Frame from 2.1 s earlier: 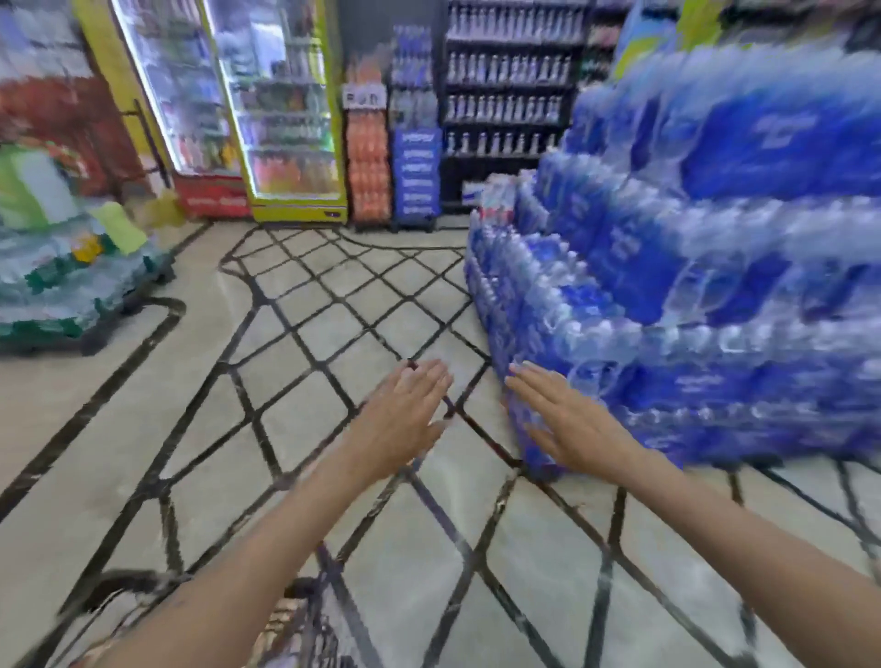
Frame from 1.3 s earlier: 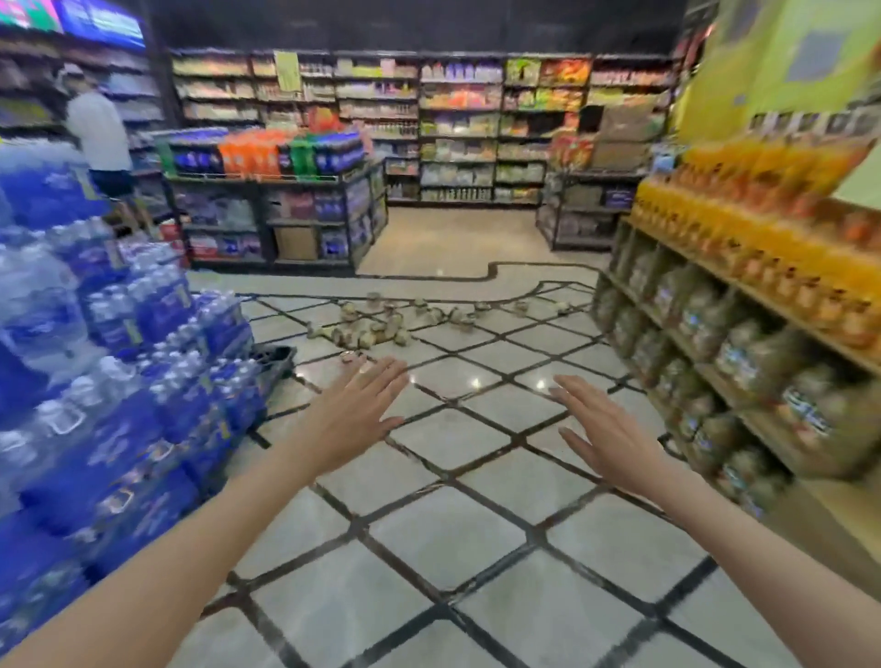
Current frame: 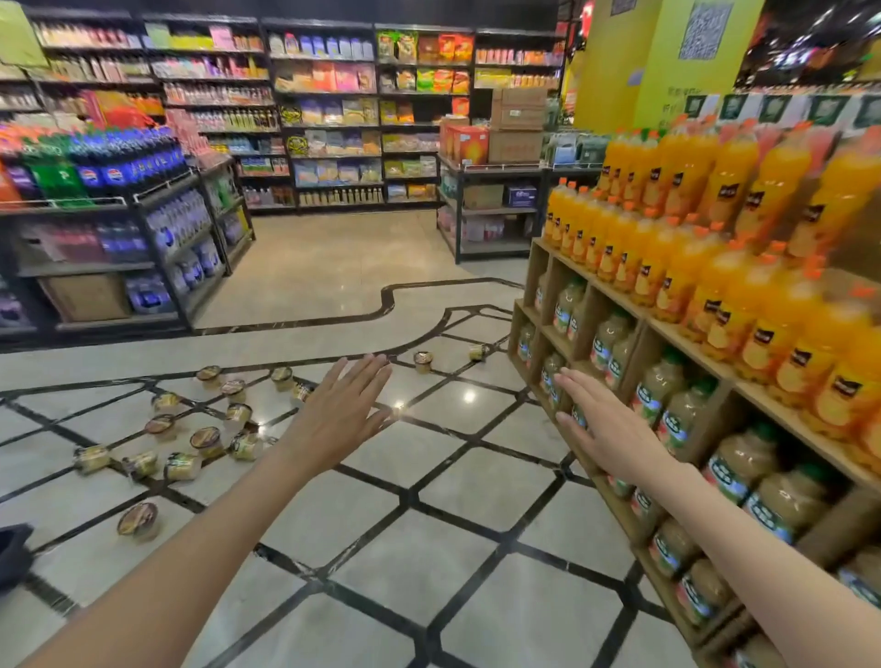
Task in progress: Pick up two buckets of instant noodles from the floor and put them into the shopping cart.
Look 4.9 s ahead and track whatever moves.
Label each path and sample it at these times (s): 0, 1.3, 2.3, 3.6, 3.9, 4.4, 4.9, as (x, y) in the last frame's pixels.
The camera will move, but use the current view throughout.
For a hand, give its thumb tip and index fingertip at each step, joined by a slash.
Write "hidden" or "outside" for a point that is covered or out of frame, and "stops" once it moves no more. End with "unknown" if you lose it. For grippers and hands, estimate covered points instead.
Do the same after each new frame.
yellow instant noodle bucket: (423, 361) (423, 361) (423, 361) (374, 244) (354, 228) (335, 253) (393, 313)
yellow instant noodle bucket: (478, 353) (478, 353) (476, 350) (408, 235) (378, 220) (320, 241) (304, 330)
left hand: (393, 399)/(380, 373) (430, 255)/(422, 258) (425, 365)/(408, 357) (378, 236)/(361, 247) (358, 220)/(338, 233) (334, 245)/(321, 265) (388, 296)/(388, 347)
right hand: (558, 413)/(557, 369) (494, 251)/(495, 245) (471, 337)/(476, 353) (406, 230)/(405, 239) (382, 222)/(373, 222) (332, 240)/(311, 239) (330, 309)/(297, 323)

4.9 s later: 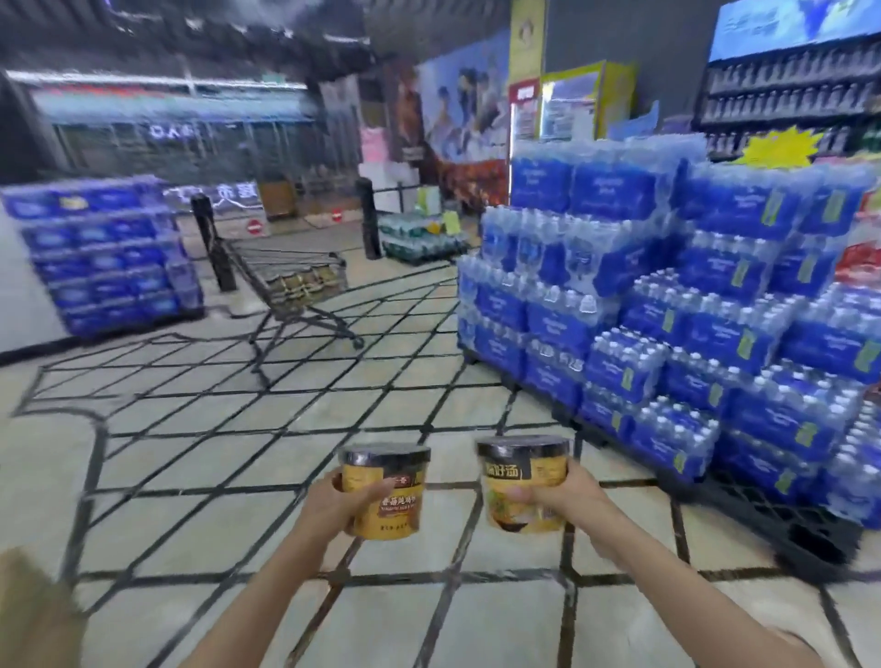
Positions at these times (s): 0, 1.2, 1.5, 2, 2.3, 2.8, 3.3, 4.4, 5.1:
yellow instant noodle bucket: (384, 489) (317, 284) (309, 267) (292, 243) (277, 241) (261, 234) (259, 249) (271, 285) (270, 285)
yellow instant noodle bucket: (524, 482) (378, 271) (361, 260) (328, 234) (309, 232) (291, 226) (281, 238) (288, 278) (284, 271)
left hand: (398, 490)/(379, 472) (326, 268)/(312, 284) (315, 253)/(303, 268) (297, 233)/(288, 242) (278, 231)/(272, 239) (263, 228)/(255, 229) (262, 240)/(254, 251) (277, 279)/(266, 288) (274, 283)/(260, 284)
right hand: (506, 495)/(524, 463) (373, 269)/(376, 275) (355, 259)/(359, 266) (325, 232)/(326, 238) (305, 230)/(309, 239) (287, 223)/(293, 232) (277, 235)/(284, 248) (286, 283)/(295, 281) (283, 277)/(292, 272)

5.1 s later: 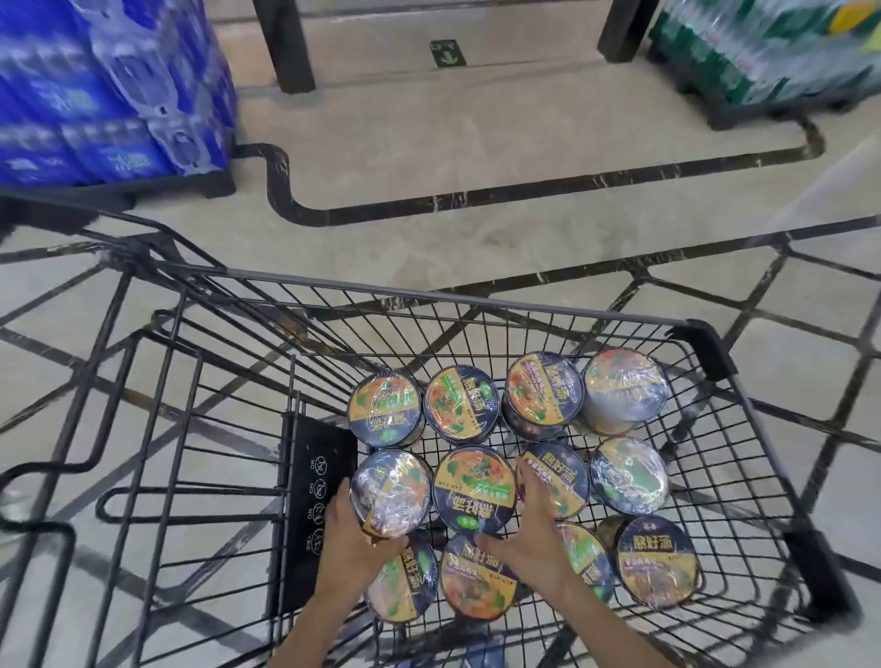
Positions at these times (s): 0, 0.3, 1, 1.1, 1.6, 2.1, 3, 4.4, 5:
yellow instant noodle bucket: (475, 490) (486, 510) hidden hidden hidden hidden hidden hidden hidden
left hand: (407, 538)/(344, 476) (467, 493)/(457, 415) unknown
right hand: (466, 539)/(510, 457) (564, 501)/(580, 430) unknown

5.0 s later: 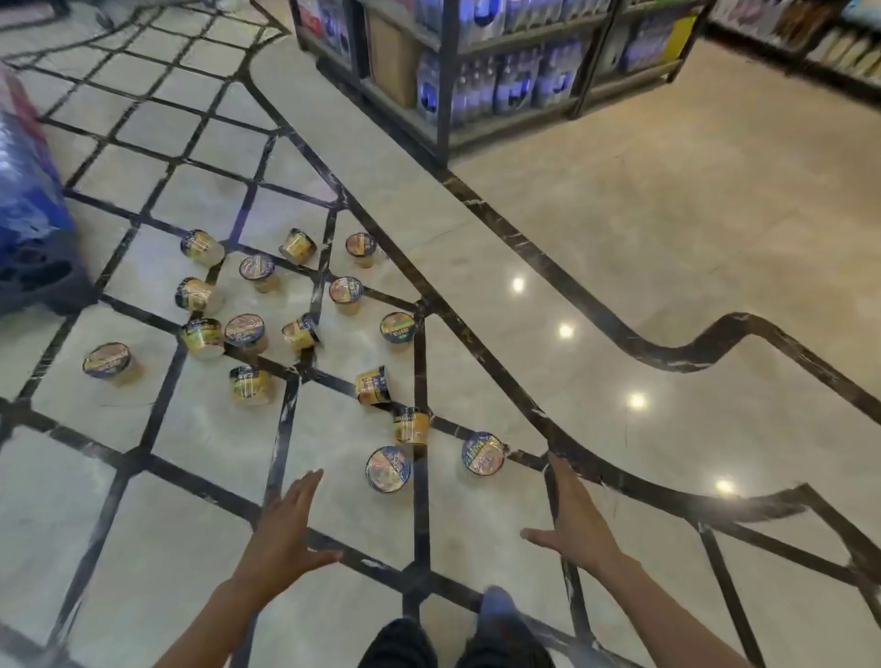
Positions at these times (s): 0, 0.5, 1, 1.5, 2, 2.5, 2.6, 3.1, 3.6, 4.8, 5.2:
yellow instant noodle bucket: (388, 470) (388, 470) (394, 461) (316, 386) hidden hidden hidden hidden hidden hidden hidden
yellow instant noodle bucket: (483, 455) (483, 455) (471, 443) (400, 347) hidden hidden hidden hidden hidden hidden hidden
left hand: (349, 553)/(321, 469) (403, 510)/(361, 475) (414, 479)/(381, 463) (336, 378)/(282, 367) unknown
right hand: (514, 526)/(554, 451) (472, 486)/(509, 452) (453, 461)/(481, 438) (384, 354)/(406, 328) unknown

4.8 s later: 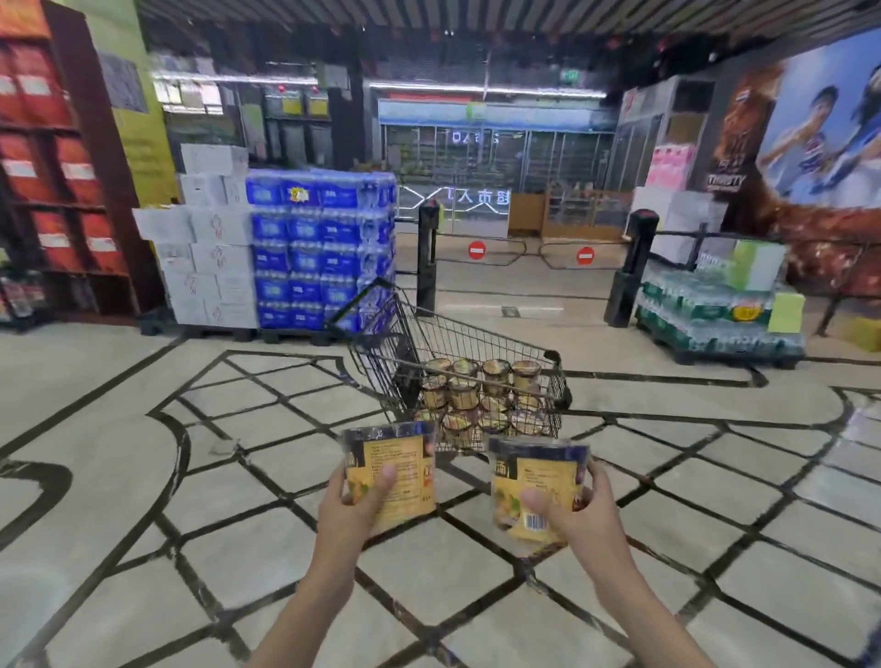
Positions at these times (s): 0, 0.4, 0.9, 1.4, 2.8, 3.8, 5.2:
yellow instant noodle bucket: (391, 472) (431, 341) (476, 333) (492, 368) (489, 406) (501, 311) hidden
yellow instant noodle bucket: (538, 488) (520, 352) (524, 333) (531, 366) (527, 401) (521, 309) hidden
left hand: (399, 468)/(381, 455) (437, 332)/(429, 341) (487, 316)/(462, 330) (506, 345)/(488, 361) (505, 388)/(478, 388) (523, 276)/(527, 270) unknown
right hand: (522, 495)/(570, 451) (506, 348)/(527, 355) (512, 327)/(538, 332) (514, 350)/(542, 361) (521, 394)/(538, 384) (540, 285)/(543, 272) unknown

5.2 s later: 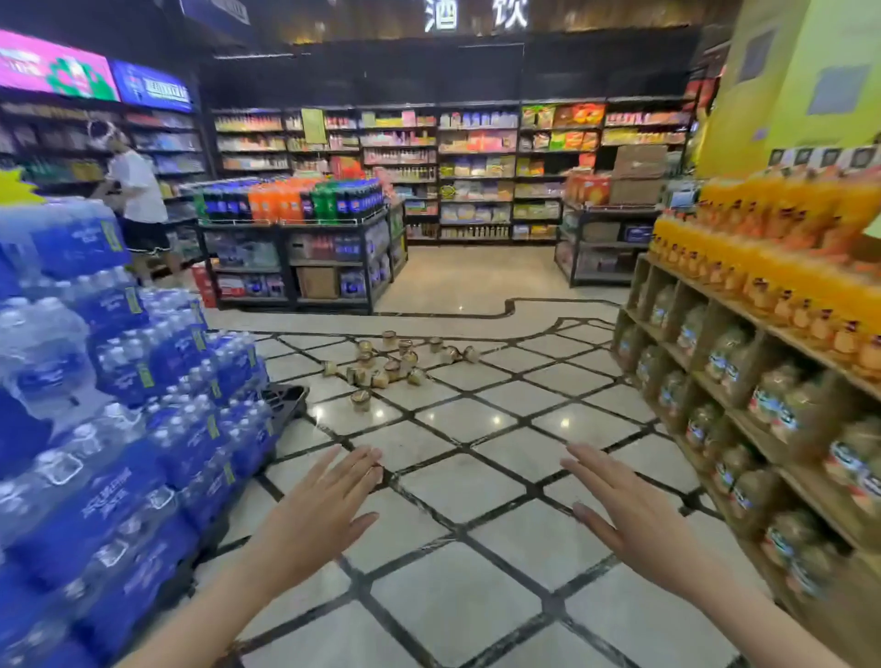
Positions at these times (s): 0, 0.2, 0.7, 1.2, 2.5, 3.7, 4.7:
yellow instant noodle bucket: (450, 355) (450, 355) (450, 355) (450, 355) (450, 355) (451, 354) (414, 235)
yellow instant noodle bucket with green label: (471, 355) (471, 355) (471, 355) (471, 355) (471, 355) (470, 353) (443, 234)
left hand: (379, 498)/(366, 467) (381, 430)/(369, 420) (432, 330)/(425, 333) (463, 283)/(456, 285) (447, 269)/(440, 278) (457, 358)/(445, 349) (421, 235)/(412, 236)
right hand: (574, 502)/(565, 469) (557, 429)/(555, 420) (522, 343)/(523, 329) (521, 284)/(520, 275) (479, 259)/(482, 268) (468, 356)/(476, 347) (440, 231)/(443, 234)

